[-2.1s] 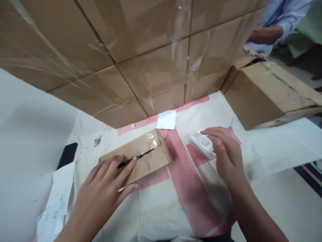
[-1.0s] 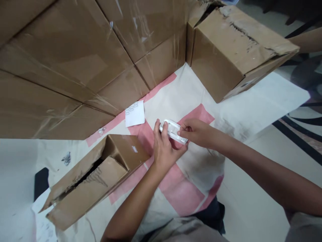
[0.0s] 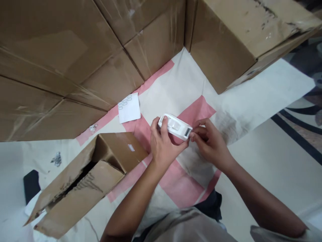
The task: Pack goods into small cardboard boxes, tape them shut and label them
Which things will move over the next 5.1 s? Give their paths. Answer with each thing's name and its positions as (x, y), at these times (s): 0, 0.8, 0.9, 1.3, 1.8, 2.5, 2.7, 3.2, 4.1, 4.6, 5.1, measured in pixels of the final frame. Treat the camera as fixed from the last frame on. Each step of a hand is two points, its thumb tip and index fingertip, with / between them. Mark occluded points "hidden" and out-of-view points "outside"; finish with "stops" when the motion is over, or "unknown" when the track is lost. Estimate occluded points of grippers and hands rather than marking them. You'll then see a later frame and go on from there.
small cardboard box with scribbles: (87, 182) (87, 182) (87, 182) (78, 188) (90, 177) (86, 177) (102, 162) (100, 170) (84, 183) stops
folded white label sheet: (129, 108) (129, 108) (129, 108) (129, 108) (129, 108) (129, 108) (129, 108) (125, 108) (93, 112) (98, 118) (103, 116)
strip of clear tape: (192, 136) (113, 233) (98, 238) (52, 222) (70, 191) (69, 184) (67, 181) hidden hidden hidden hidden
left hand: (187, 138)/(165, 116) outside outside (29, 239)/(40, 234) (62, 204)/(64, 191) (60, 189)/(51, 178) (58, 185)/(56, 171) (65, 188)/(38, 174) (90, 129)/(62, 93) (91, 131)/(96, 123) (69, 126)/(70, 126)
right hand: (191, 134)/(195, 130) (117, 236)/outside outside (77, 202)/(62, 185) (83, 194)/(74, 176) (71, 200)/(57, 191) (108, 123)/(109, 109) (127, 108)/(128, 89) (97, 113)/(98, 111) (103, 127)/(99, 130) (121, 108)/(118, 117)

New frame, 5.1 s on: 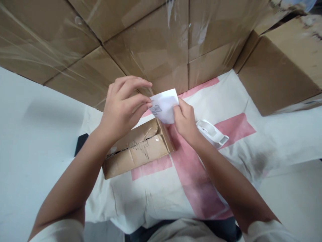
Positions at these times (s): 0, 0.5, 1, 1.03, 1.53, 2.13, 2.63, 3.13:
folded white label sheet: (164, 106) (156, 114) (149, 110) (148, 111) (157, 114) stops
left hand: (152, 105)/(149, 106) (156, 112)/(154, 115) (128, 112)/(126, 113) (130, 113)/(129, 114) (149, 118)/(153, 130) (141, 107)/(145, 118) (165, 123)/(158, 126) (120, 139)/(124, 137)
right hand: (176, 104)/(170, 110) (159, 112)/(156, 113) (164, 107)/(162, 108) (164, 106)/(162, 107) (161, 108)/(161, 109) (151, 106)/(150, 105) (174, 125)/(166, 126) (184, 144)/(177, 140)

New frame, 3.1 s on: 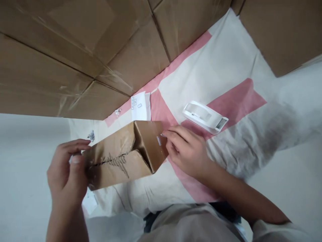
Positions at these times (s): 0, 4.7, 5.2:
small cardboard box with scribbles: (123, 155) hidden outside
left hand: (85, 155)/(92, 150) (121, 149)/(127, 149) (122, 153)/(127, 152)

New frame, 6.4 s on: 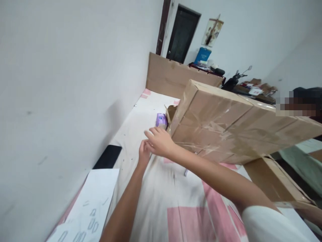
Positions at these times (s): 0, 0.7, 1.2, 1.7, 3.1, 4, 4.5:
small cardboard box with ragged flaps: (171, 113) (166, 113) (183, 134) (219, 216) (226, 230) (213, 230) (215, 217)
purple tissue pack: (161, 121) (148, 119) (116, 174) outside (211, 230) (201, 215) (201, 215)
right hand: (149, 140)/(147, 133) (150, 116)/(155, 108) (134, 180)/(127, 134) outside/(193, 229) (210, 234)/(191, 216) (234, 239)/(225, 213) (232, 230)/(233, 207)

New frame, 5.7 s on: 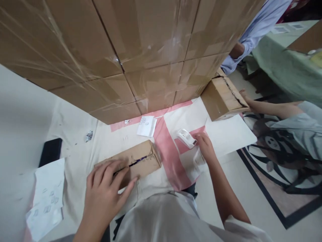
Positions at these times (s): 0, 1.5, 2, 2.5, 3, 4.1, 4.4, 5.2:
small cardboard box with ragged flaps: (132, 165) (126, 170) stops
strip of clear tape: hidden hidden hidden hidden (198, 145) (179, 181) (164, 194) (153, 198)
left hand: (134, 175)/(129, 169) (192, 147)/(186, 133) (194, 148)/(184, 133) (195, 149)/(185, 133) (195, 149)/(184, 133) (178, 181)/(180, 177) (161, 195)/(162, 196) (146, 212)/(149, 209)
right hand: (198, 134)/(193, 136) (196, 141)/(199, 146) (195, 141)/(201, 146) (196, 143)/(202, 149) (198, 143)/(202, 149) (181, 187)/(186, 182) (167, 200)/(167, 198) (155, 195)/(153, 193)

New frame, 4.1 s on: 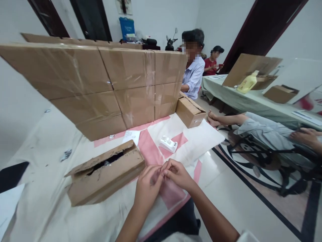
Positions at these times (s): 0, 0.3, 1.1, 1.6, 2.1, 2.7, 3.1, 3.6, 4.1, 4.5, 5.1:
small cardboard box with ragged flaps: (106, 175) (106, 175) (106, 175) (113, 172) (107, 169) (108, 165) (106, 168) stops
strip of clear tape: (162, 171) (147, 185) (135, 194) (97, 179) (102, 168) (106, 164) (105, 162) (100, 161) (106, 161) (104, 160) (107, 162)
left hand: (161, 173)/(163, 169) (144, 188)/(146, 190) (127, 207)/(131, 205) (94, 187)/(92, 192) (104, 169)/(97, 168) (106, 163)/(102, 163) (105, 159)/(100, 166) (96, 160)/(89, 168) (107, 159)/(101, 164) (104, 160)/(97, 164) (110, 161)/(103, 165)
right hand: (163, 173)/(168, 173) (150, 190)/(151, 191) (138, 193)/(136, 192) (118, 163)/(115, 150) (117, 161)/(115, 150) (116, 162)/(113, 149) stops

